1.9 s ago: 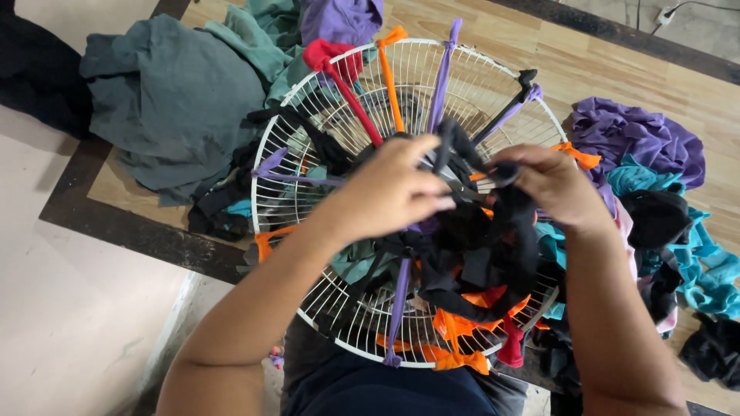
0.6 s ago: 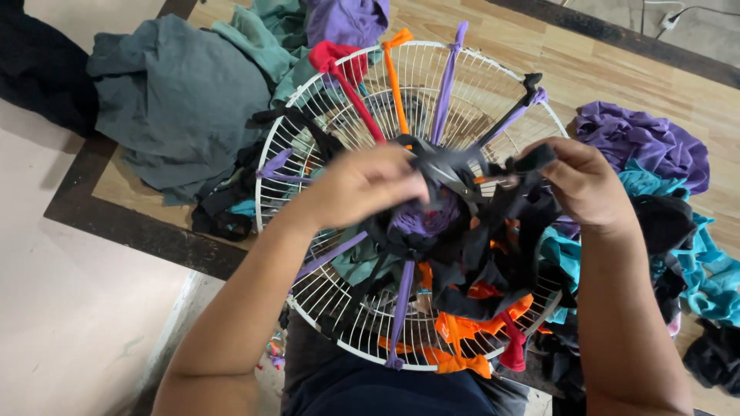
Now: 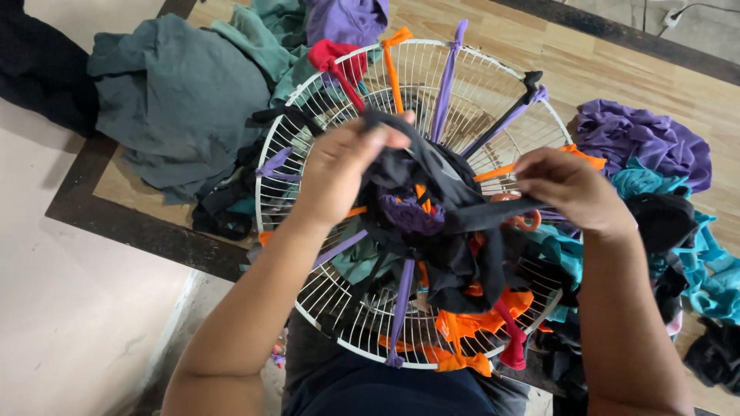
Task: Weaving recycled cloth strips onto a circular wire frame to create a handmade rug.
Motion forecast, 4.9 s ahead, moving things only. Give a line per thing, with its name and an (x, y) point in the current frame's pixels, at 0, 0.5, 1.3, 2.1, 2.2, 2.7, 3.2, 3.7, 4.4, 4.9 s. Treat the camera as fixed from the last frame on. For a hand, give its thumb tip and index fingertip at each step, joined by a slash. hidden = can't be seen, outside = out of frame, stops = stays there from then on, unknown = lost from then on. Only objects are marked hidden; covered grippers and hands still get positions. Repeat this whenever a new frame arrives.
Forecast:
bunch of black cloth strips: (465, 222) (457, 224) (427, 244) (432, 242) (432, 241) (436, 247) (432, 243) (429, 245) (433, 248) (438, 251)
left hand: (386, 138)/(405, 145) (360, 125)/(380, 138) (435, 158)/(446, 165) (432, 156)/(445, 166) (431, 158)/(444, 168) (446, 175)/(451, 172) (440, 184)/(448, 170) (427, 175)/(425, 167) (428, 187)/(428, 182) (438, 209)/(436, 201)
right hand: (524, 185)/(518, 172) (502, 215)/(492, 198) (447, 241)/(429, 220) (485, 180)/(482, 169) (491, 175)/(486, 168) (475, 216)/(469, 208) (459, 188)/(460, 177) (464, 178)/(461, 165) (454, 201)/(451, 182) (450, 194)/(448, 185)

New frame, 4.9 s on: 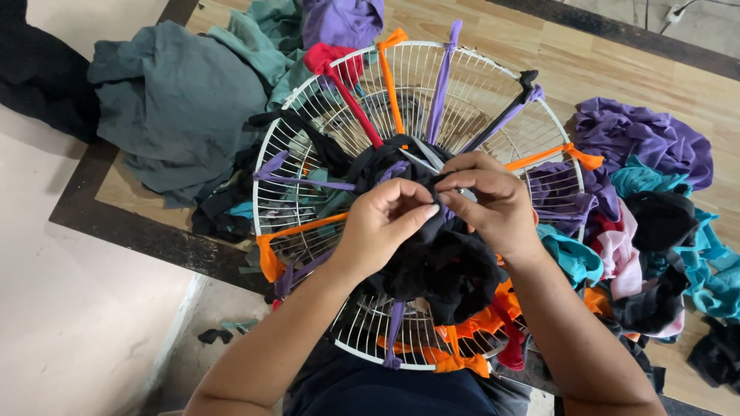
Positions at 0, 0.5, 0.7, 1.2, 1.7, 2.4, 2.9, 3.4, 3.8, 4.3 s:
left hand: (432, 210)/(430, 202) (440, 198)/(437, 180) (435, 193)/(432, 182) (430, 187)/(434, 174) (432, 207)/(431, 192) (426, 207)/(428, 200) (426, 212)/(427, 201) (408, 191)/(426, 177) (432, 203)/(432, 189) (431, 202)/(430, 193)
right hand: (445, 195)/(442, 186) (457, 194)/(464, 150) (454, 192)/(458, 158) (464, 186)/(454, 180) (454, 195)/(449, 187) (457, 199)/(447, 188) (449, 205)/(444, 194) (450, 207)/(444, 195) (445, 206)/(445, 193) (455, 195)/(443, 194)

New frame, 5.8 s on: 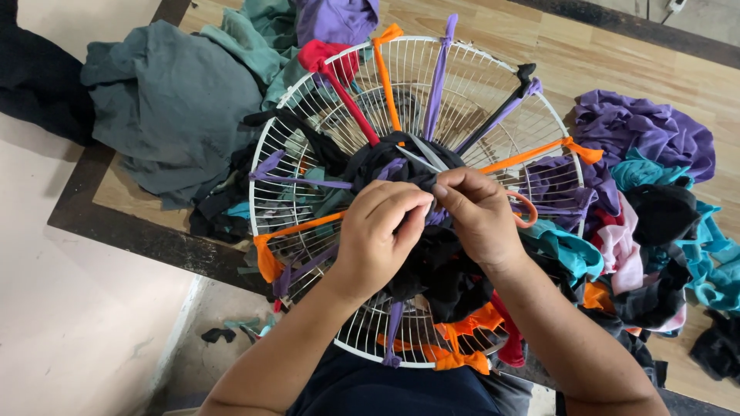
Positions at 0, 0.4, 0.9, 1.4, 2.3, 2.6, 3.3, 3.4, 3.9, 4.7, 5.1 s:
left hand: (426, 206)/(424, 197) (420, 198)/(411, 171) (418, 205)/(410, 195) (409, 207)/(414, 196) (409, 217)/(414, 210) (418, 221)/(421, 214) (411, 210)/(413, 196) (415, 212)/(414, 201) (414, 228)/(414, 217) (420, 239)/(423, 227) (416, 197)/(413, 188)
right hand: (442, 192)/(437, 187) (439, 196)/(438, 188) (434, 202)/(434, 195) (429, 219)/(434, 210) (432, 221)/(432, 207) (445, 205)/(443, 202) (453, 192)/(444, 169) (472, 175)/(465, 159) (520, 160)/(517, 134) (455, 182)/(452, 172) (431, 215)/(434, 204)

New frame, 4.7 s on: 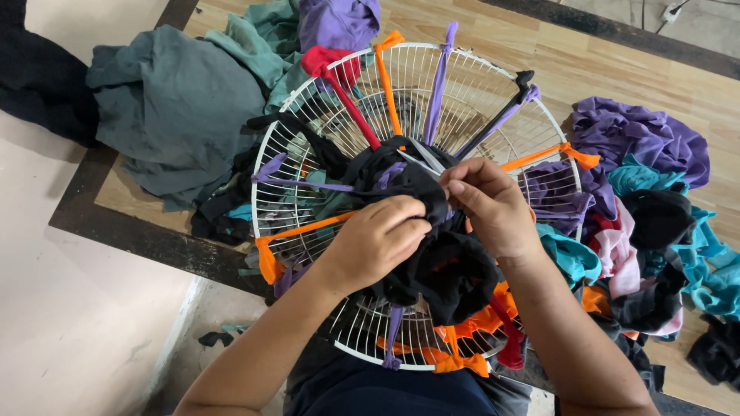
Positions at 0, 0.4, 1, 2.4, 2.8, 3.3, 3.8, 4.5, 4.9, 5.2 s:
bunch of black cloth strips: (439, 252) (432, 253) (438, 245) (440, 246) (441, 246) (446, 248) (444, 249) (413, 245) (433, 246) (429, 250)
left hand: (422, 241)/(425, 229) (419, 198)/(415, 190) (449, 152)/(451, 140) (445, 153)/(445, 146) (447, 156)/(444, 149) (395, 101)/(394, 100) (419, 135)/(414, 130) (423, 155)/(426, 152) (446, 180)/(441, 174) (442, 181)/(442, 167)
right hand: (457, 185)/(454, 175) (433, 217)/(436, 206) (493, 168)/(477, 177) (480, 189)/(464, 170) (490, 178)/(480, 179) (642, 173)/(608, 177) (519, 163)/(502, 163) (428, 246)/(429, 233) (471, 182)/(465, 180) (449, 212)/(442, 198)

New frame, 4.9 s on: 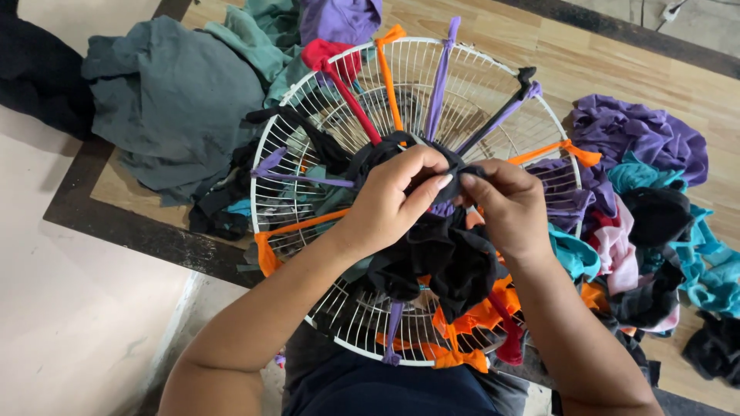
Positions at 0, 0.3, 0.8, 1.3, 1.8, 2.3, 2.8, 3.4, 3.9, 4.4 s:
left hand: (447, 179)/(442, 172) (442, 180)/(442, 166) (438, 193)/(444, 184) (431, 179)/(433, 166) (433, 195)/(430, 184) (431, 198)/(431, 185) (426, 202)/(420, 192) (427, 202)/(417, 191) (432, 200)/(424, 183) (426, 195)/(426, 173)
right hand: (471, 180)/(465, 178) (450, 211)/(442, 197) (450, 195)/(460, 171) (461, 188)/(456, 175) (461, 189)/(454, 179) (452, 193)/(446, 182) (445, 198)/(441, 189) (440, 200)/(446, 193) (457, 177)/(453, 171) (451, 182)/(447, 177)

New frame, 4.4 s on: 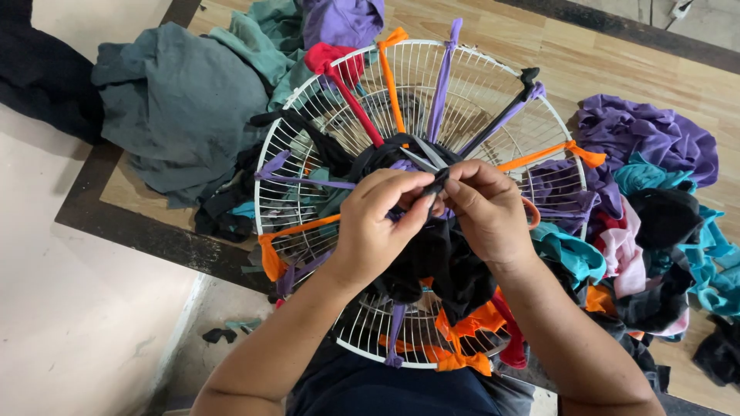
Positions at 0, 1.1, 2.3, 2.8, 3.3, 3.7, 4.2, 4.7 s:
bunch of black cloth strips: (437, 252) (435, 252) (438, 253) (436, 250) (430, 254) (437, 240) (419, 234) (418, 245)
left hand: (428, 196)/(428, 174) (419, 196)/(416, 183) (431, 218)/(430, 182) (425, 218)/(427, 204) (423, 228)/(421, 212) (418, 212)/(413, 198) (383, 191)/(379, 173) (413, 201)/(401, 206)
right hand: (453, 184)/(449, 178) (441, 191)/(437, 183) (466, 183)/(458, 180) (555, 140)/(531, 171) (433, 224)/(434, 186) (514, 185)/(499, 199) (515, 185)/(516, 154) (432, 215)/(441, 202)

